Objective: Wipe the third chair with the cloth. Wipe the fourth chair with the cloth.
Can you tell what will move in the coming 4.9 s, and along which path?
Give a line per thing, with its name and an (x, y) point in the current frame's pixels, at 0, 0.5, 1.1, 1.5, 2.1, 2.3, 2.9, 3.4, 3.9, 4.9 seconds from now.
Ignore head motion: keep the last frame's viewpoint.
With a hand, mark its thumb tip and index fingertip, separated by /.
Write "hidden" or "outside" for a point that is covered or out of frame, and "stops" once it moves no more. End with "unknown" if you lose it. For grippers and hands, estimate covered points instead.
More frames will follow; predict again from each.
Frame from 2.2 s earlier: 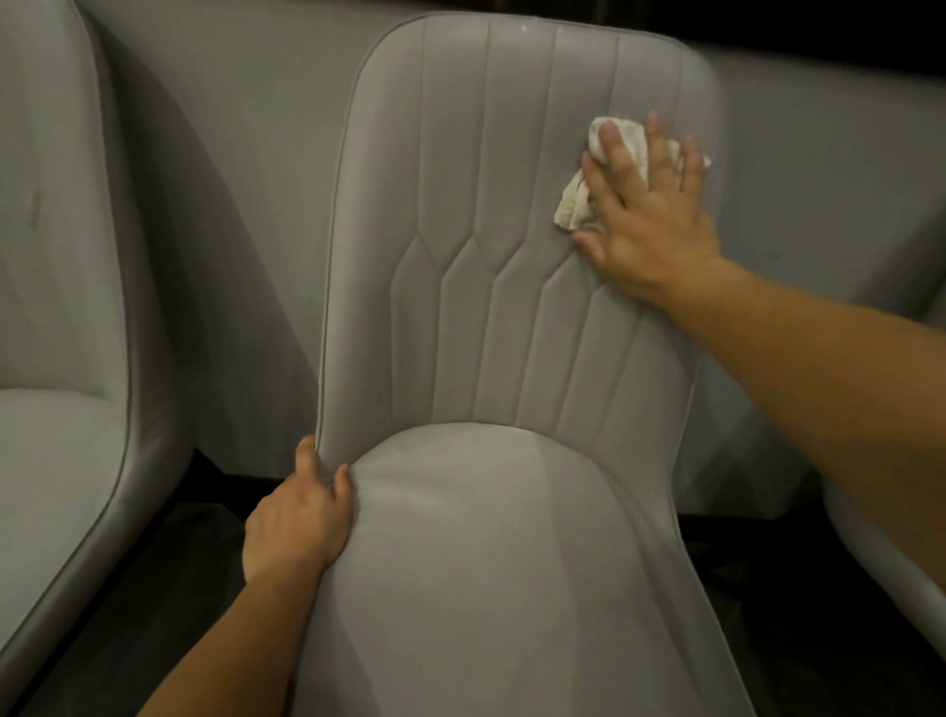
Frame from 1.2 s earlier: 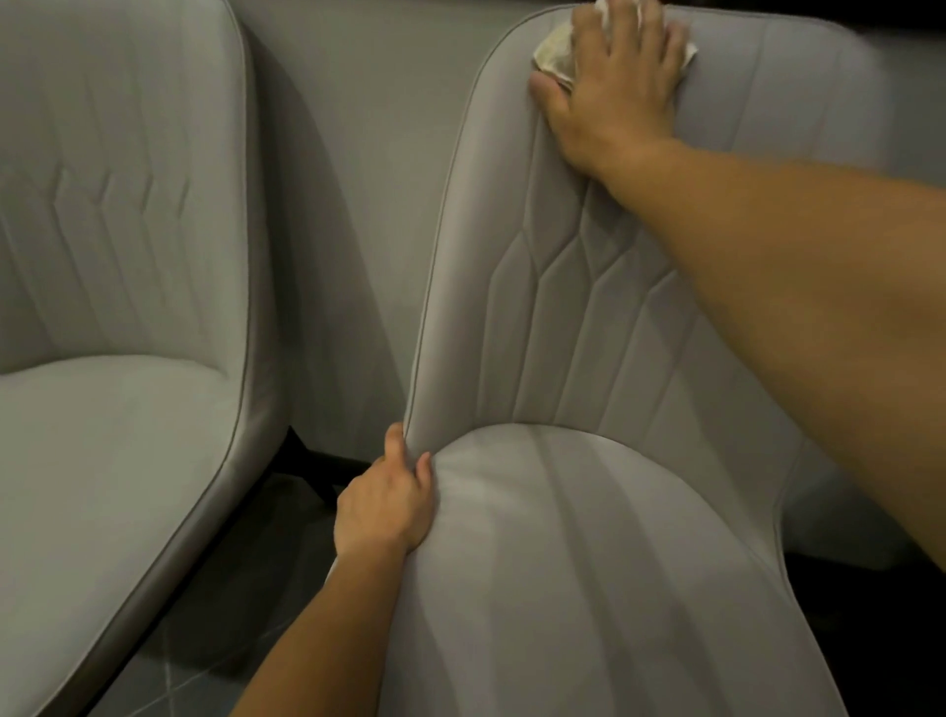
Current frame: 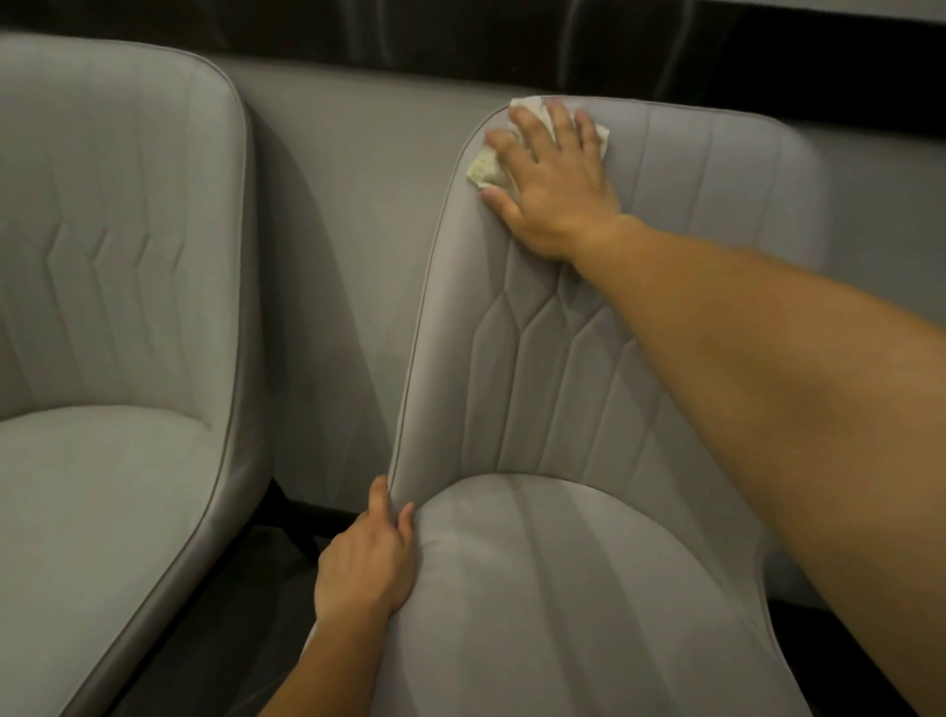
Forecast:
white cleaning cloth: (537, 145) (444, 315) (428, 441) (454, 497) (573, 560) (679, 535) hidden hidden hidden outside
left hand: (403, 498)/(375, 471) (403, 499)/(377, 472) (413, 503)/(381, 478) (414, 530)/(357, 547) (434, 546)/(427, 519) (525, 578)/(514, 475) unknown
right hand: (485, 187)/(495, 133) (402, 369)/(404, 327) (420, 481)/(390, 447) (472, 527)/(431, 494) (589, 591)/(555, 541) (710, 582)/(651, 504) unknown

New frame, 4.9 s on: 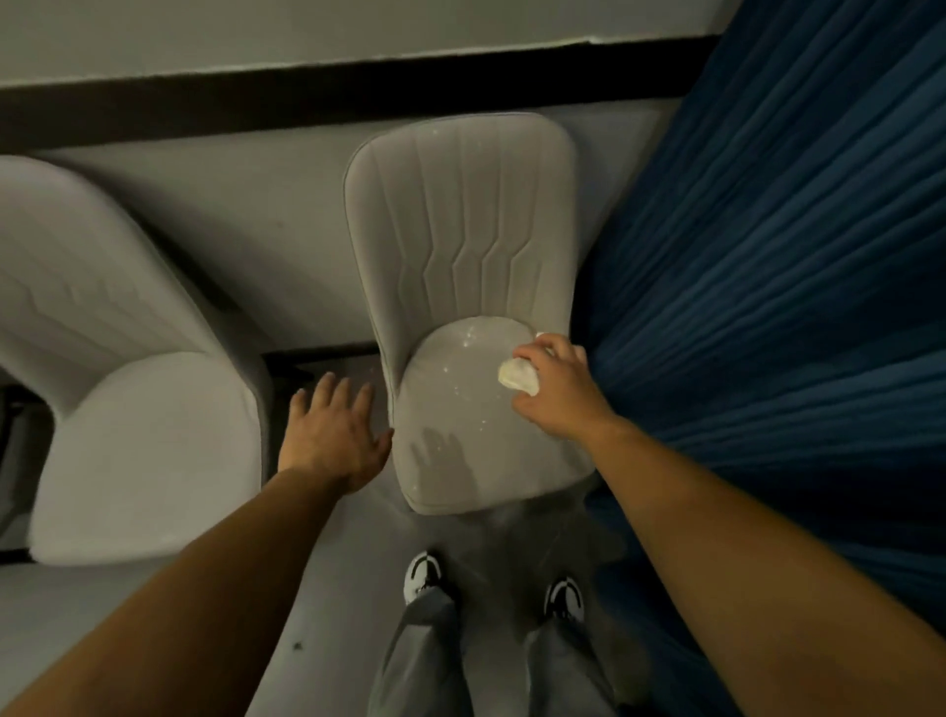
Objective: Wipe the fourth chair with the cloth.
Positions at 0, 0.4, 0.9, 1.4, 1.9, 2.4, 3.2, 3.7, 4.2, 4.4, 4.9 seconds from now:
white cleaning cloth: (520, 374) (517, 359) (485, 352) (474, 331) (454, 388) (433, 354) (477, 327) (423, 371) (431, 353) (438, 384) (466, 387)
left hand: (395, 426)/(368, 377) (431, 398)/(392, 363) (425, 375)/(395, 346) (406, 359)/(365, 360) (403, 359)/(381, 367) (403, 358)/(389, 368) (397, 358)/(388, 371) (392, 359)/(384, 366) (397, 358)/(386, 369) (402, 357)/(387, 370) (407, 361)/(371, 344)
right hand: (516, 399)/(516, 356) (515, 382)/(511, 347) (458, 385)/(463, 350) (450, 345)/(461, 315) (442, 410)/(437, 387) (424, 368)/(412, 350) (472, 325)/(476, 316) (410, 392)/(407, 369) (410, 374)/(415, 341) (423, 411)/(422, 375) (445, 406)/(450, 372)

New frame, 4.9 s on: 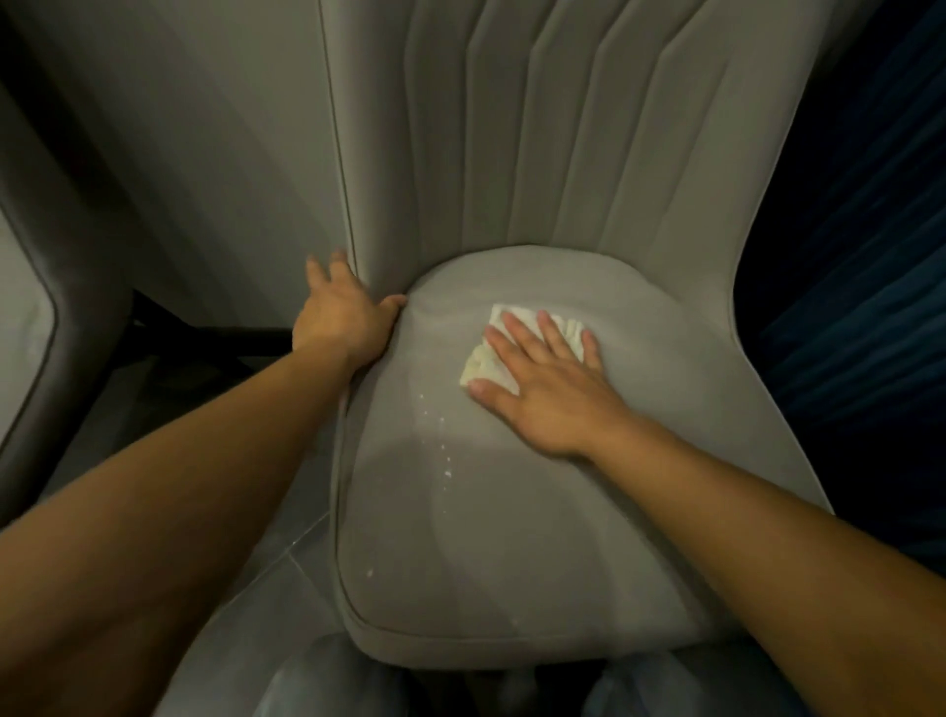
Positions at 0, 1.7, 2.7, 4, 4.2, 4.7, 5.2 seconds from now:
white cleaning cloth: (522, 347) hidden (500, 530) (659, 411) (599, 477) (753, 542) (644, 299)

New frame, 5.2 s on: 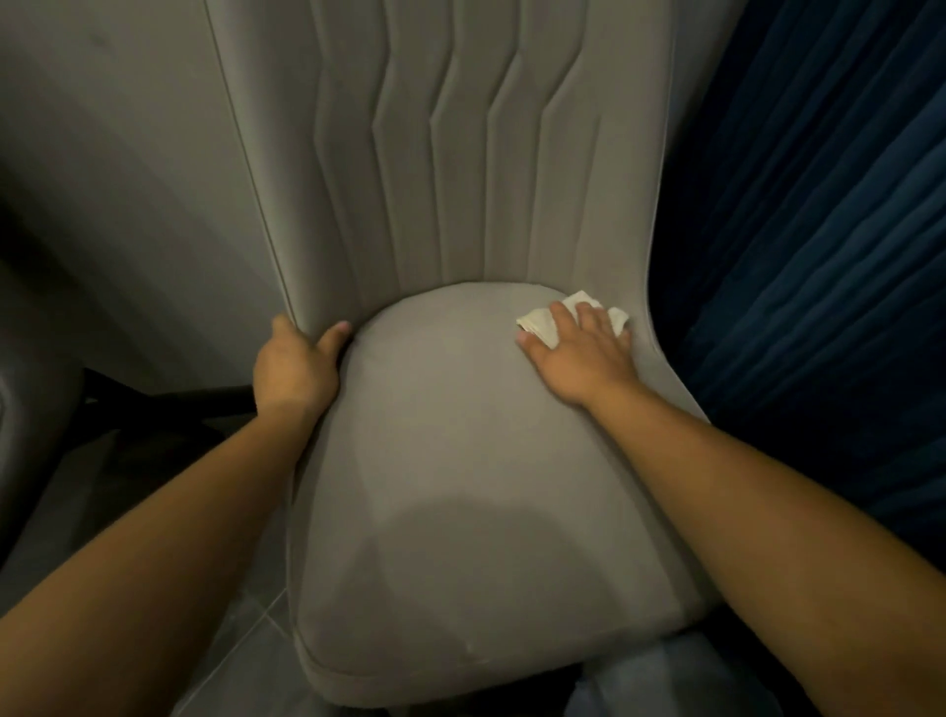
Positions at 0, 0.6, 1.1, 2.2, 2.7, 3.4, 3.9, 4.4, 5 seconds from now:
white cleaning cloth: (573, 322) (385, 322) (388, 316) outside outside outside outside outside (348, 13)
left hand: (341, 320)/(302, 341) (337, 288)/(268, 262) (316, 124)/(263, 142) (301, 128)/(268, 169) (273, 120)/(259, 166) (269, 126)/(259, 174) stops
right hand: (522, 331)/(550, 311) (357, 349)/(372, 319) (361, 334)/(381, 316) outside outside outside (394, 17)/outside outside (321, 97)/(313, 18)

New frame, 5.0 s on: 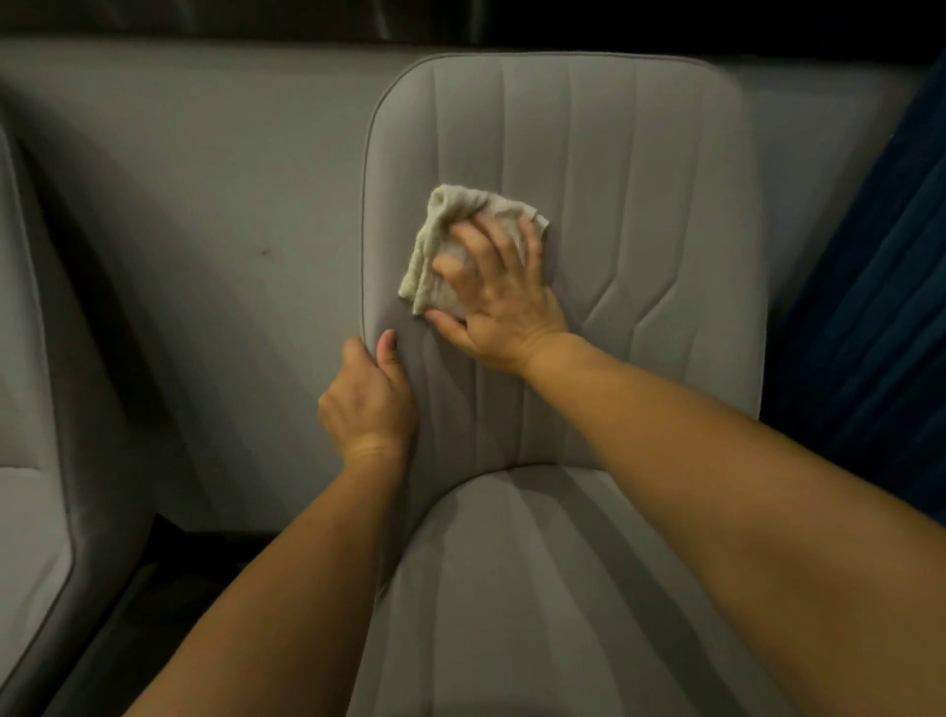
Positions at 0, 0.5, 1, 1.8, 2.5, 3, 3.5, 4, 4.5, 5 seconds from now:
white cleaning cloth: (469, 250) (407, 191) (400, 202) (385, 414) (365, 506) (366, 426) (371, 559) (505, 532) (546, 496) (546, 502)
left hand: (382, 332)/(372, 364) (386, 333)/(372, 362) (428, 496)/(392, 502) (397, 604)/(369, 625) (397, 631)/(363, 667) (400, 628)/(357, 663) (393, 634)/(359, 668) (402, 631)/(355, 680) (484, 648)/(428, 558) (521, 661)/(461, 571)
right hand: (434, 308)/(440, 253) (357, 246)/(350, 188) (343, 264)/(346, 225) (349, 486)/(349, 466) (332, 592)/(351, 545) (342, 506)/(367, 455) (362, 618)/(349, 585) (481, 590)/(476, 526) (512, 530)/(525, 480) (522, 534)/(527, 497)

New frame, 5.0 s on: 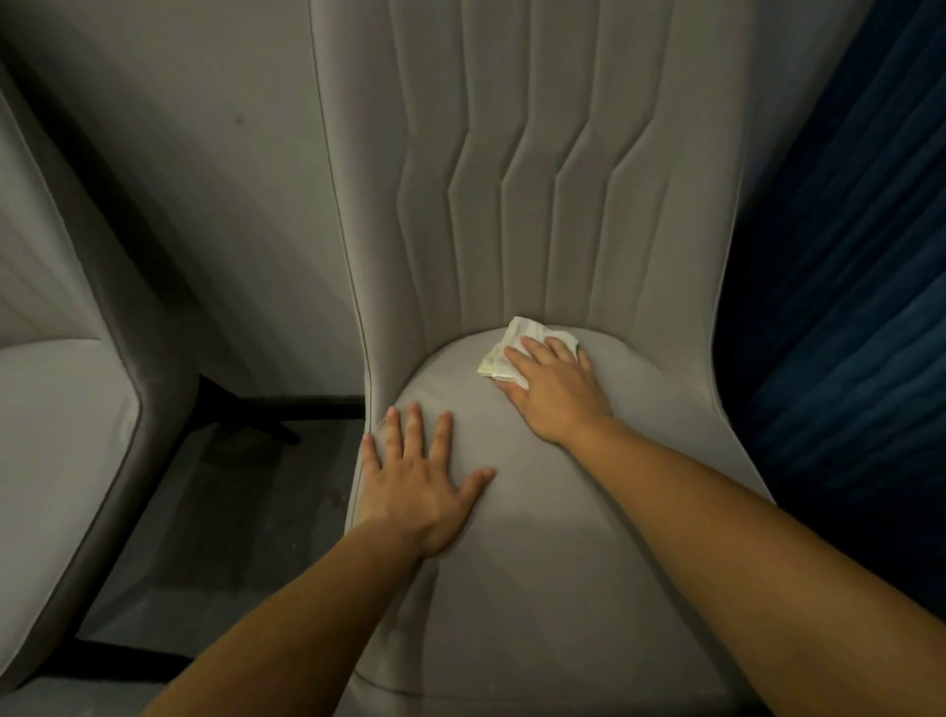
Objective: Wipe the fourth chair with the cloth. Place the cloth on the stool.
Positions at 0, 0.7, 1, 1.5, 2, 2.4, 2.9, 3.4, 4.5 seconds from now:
white cleaning cloth: (525, 352) (522, 388) (563, 476) (342, 286) hidden hidden hidden hidden hidden
left hand: (487, 461)/(444, 404) (483, 478)/(437, 416) (365, 601)/(326, 537) unknown
right hand: (500, 377)/(509, 349) (507, 417)/(508, 389) (571, 503)/(570, 477) (335, 323)/(403, 282) unknown

